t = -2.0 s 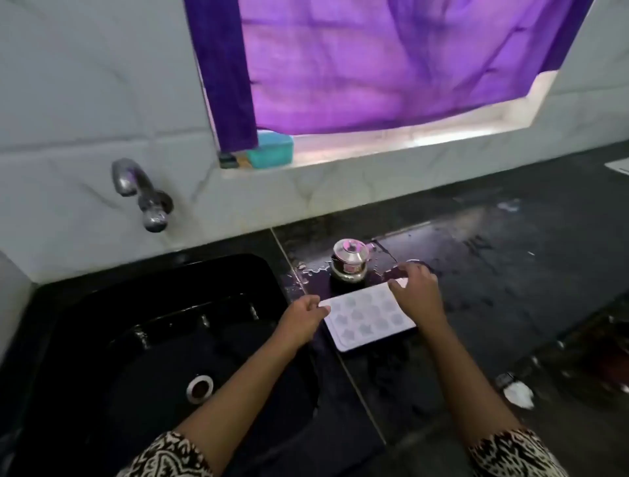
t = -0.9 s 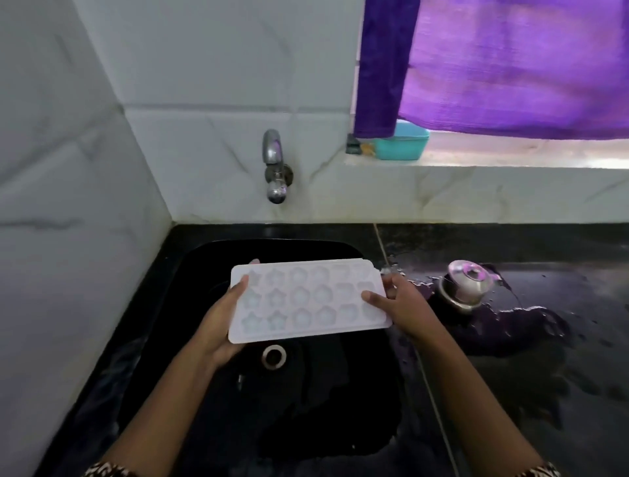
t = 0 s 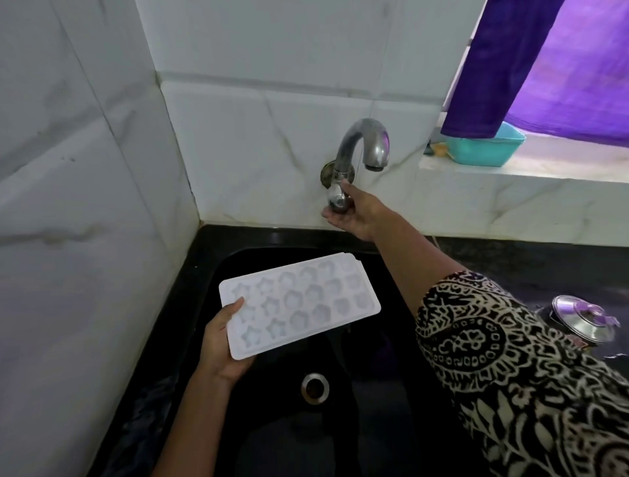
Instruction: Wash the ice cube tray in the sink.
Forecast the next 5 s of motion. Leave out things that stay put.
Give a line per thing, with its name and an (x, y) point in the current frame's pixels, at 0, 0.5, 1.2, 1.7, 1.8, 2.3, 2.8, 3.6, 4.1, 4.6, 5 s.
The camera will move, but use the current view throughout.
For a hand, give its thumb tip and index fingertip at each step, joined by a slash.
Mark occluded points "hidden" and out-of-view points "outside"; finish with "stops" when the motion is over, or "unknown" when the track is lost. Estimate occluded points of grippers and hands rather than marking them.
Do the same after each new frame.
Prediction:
white ice cube tray: (300, 302) (298, 308) (296, 316) (301, 313) (299, 311) (290, 312) stops
left hand: (246, 300)/(267, 290) (246, 306)/(267, 294) (244, 313)/(262, 301) (266, 311)/(277, 302) (261, 322)/(275, 302) (245, 327)/(256, 305) (250, 327)/(265, 310) (255, 322)/(267, 308) (249, 339)/(264, 304) stops
right hand: (339, 182)/(333, 194) (332, 184)/(335, 197) (354, 180)/(350, 200) (340, 283)/(344, 274) (333, 281)/(338, 270) (329, 285)/(333, 268) (340, 280)/(340, 283) (332, 286)/(338, 272) (336, 286)/(335, 275) (325, 285)/(335, 268) (324, 289)/(330, 269)

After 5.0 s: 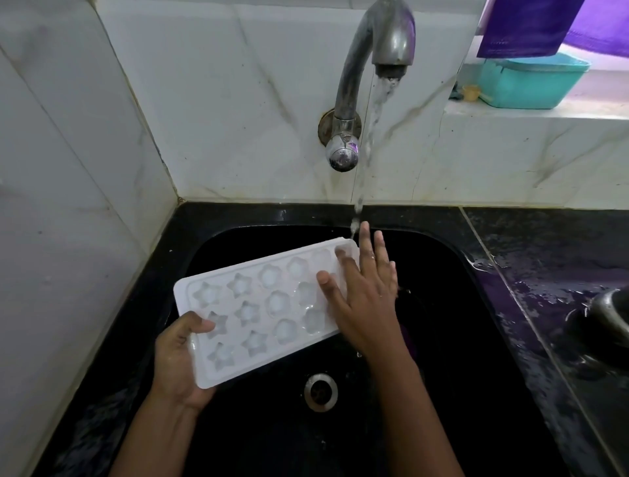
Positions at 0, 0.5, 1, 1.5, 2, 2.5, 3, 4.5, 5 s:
white ice cube tray: (277, 308) (273, 298) (269, 300) (271, 296) (272, 298) (269, 296) (253, 288) (260, 292) (268, 295)
left hand: (214, 345)/(243, 293) (211, 331)/(234, 284) (210, 336)/(234, 285) (213, 330)/(237, 280) (213, 335)/(236, 281) (212, 333)/(234, 281) (200, 320)/(216, 275) (205, 329)/(225, 276) (212, 332)/(235, 279)
right hand: (325, 271)/(333, 246) (332, 272)/(333, 256) (339, 268)/(338, 263) (320, 270)/(330, 252) (339, 267)/(340, 257) (318, 272)/(329, 249) (359, 255)/(356, 242) (319, 279)/(325, 261) (339, 273)/(339, 272)

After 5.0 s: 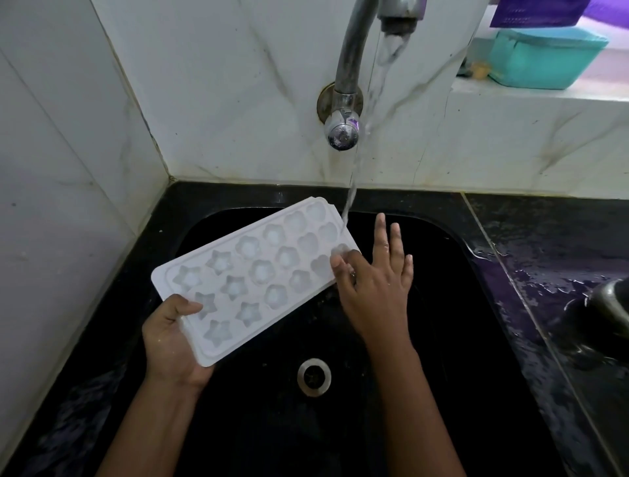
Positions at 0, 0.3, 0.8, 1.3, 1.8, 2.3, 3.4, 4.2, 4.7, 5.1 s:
white ice cube tray: (259, 277) (260, 277) (258, 274) (259, 276) (299, 292) (300, 291) (301, 290) (295, 291) (302, 293) (304, 284)
left hand: (199, 314)/(225, 260) (204, 316)/(227, 262) (205, 312)/(226, 258) (201, 311)/(222, 264) (201, 268)/(272, 263) (203, 268)/(274, 264) (208, 266)/(279, 260) (207, 264)/(276, 254) (209, 276)/(275, 264) (204, 270)/(270, 258)
right hand: (335, 256)/(336, 256) (336, 254)/(338, 256) (314, 261)/(326, 244) (323, 256)/(328, 254) (344, 252)/(340, 253) (316, 255)/(328, 238) (314, 254)/(327, 235) (322, 255)/(324, 234) (344, 248)/(339, 244) (361, 242)/(355, 237)

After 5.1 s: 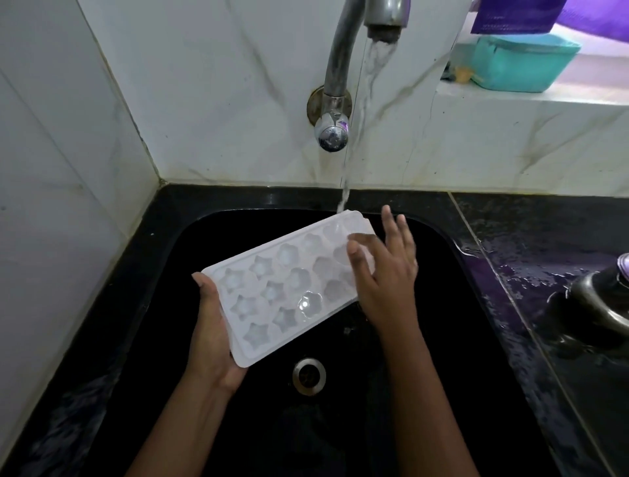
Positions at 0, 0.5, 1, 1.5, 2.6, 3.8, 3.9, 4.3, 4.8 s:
white ice cube tray: (298, 283) (290, 283) (293, 281) (286, 275) (283, 272) (270, 264) (276, 268) (274, 268) (282, 270)
left hand: (198, 271)/(264, 259) (195, 266)/(257, 258) (201, 264)/(263, 257) (190, 264)/(249, 252) (186, 263)/(249, 251) (170, 265)/(229, 248) (178, 263)/(237, 250) (177, 266)/(235, 251) (184, 265)/(241, 253)
right hand: (353, 241)/(347, 236) (332, 266)/(338, 253) (317, 267)/(329, 245) (324, 260)/(325, 238) (316, 262)/(321, 236) (323, 261)/(322, 251) (320, 263)/(325, 260) (325, 265)/(328, 261) (323, 264)/(331, 258)

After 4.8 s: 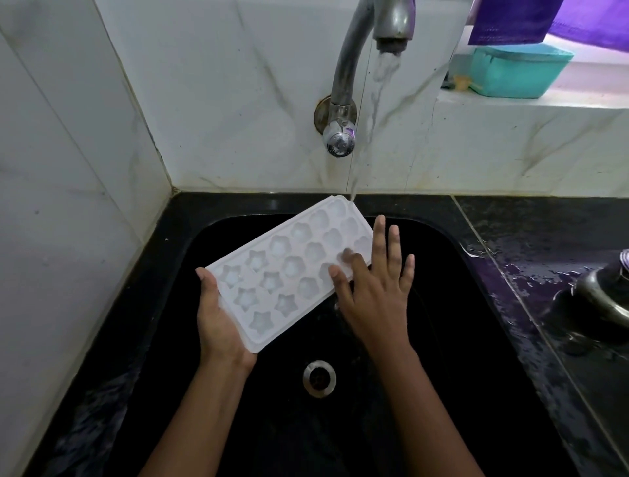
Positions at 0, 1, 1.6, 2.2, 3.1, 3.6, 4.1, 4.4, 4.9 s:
white ice cube tray: (294, 270) (281, 270) (295, 274) (322, 270) (325, 280) (333, 277) (326, 277) (327, 274) (327, 280)
left hand: (202, 266)/(254, 255) (188, 267)/(241, 254) (205, 265)/(258, 258) (233, 266)/(273, 259) (249, 267)/(268, 260) (259, 268)/(278, 261) (245, 267)/(267, 259) (249, 266)/(268, 258) (250, 266)/(267, 256)
right hand: (334, 263)/(340, 259) (323, 268)/(325, 255) (348, 261)/(344, 263) (388, 258)/(393, 248) (329, 261)/(332, 251) (330, 261)/(340, 243) (330, 258)/(330, 247) (320, 262)/(329, 241) (340, 256)/(340, 249)

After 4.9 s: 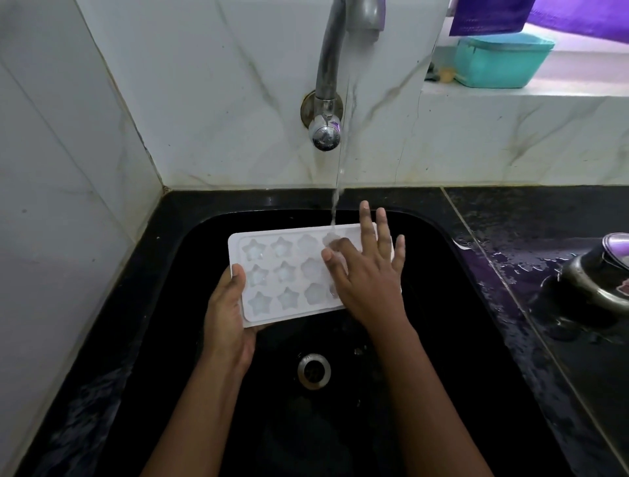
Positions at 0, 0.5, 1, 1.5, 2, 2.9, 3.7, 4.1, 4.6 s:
white ice cube tray: (316, 272) (318, 268) (316, 267) (306, 259) (305, 254) (308, 256) (308, 251) (312, 256) (312, 256)
right hand: (327, 248)/(328, 242) (312, 255)/(322, 232) (315, 250)/(321, 236) (334, 233)/(331, 235) (303, 258)/(314, 242) (306, 256)/(318, 241) (308, 257)/(315, 236) (318, 256)/(322, 250) (323, 253)/(328, 246)

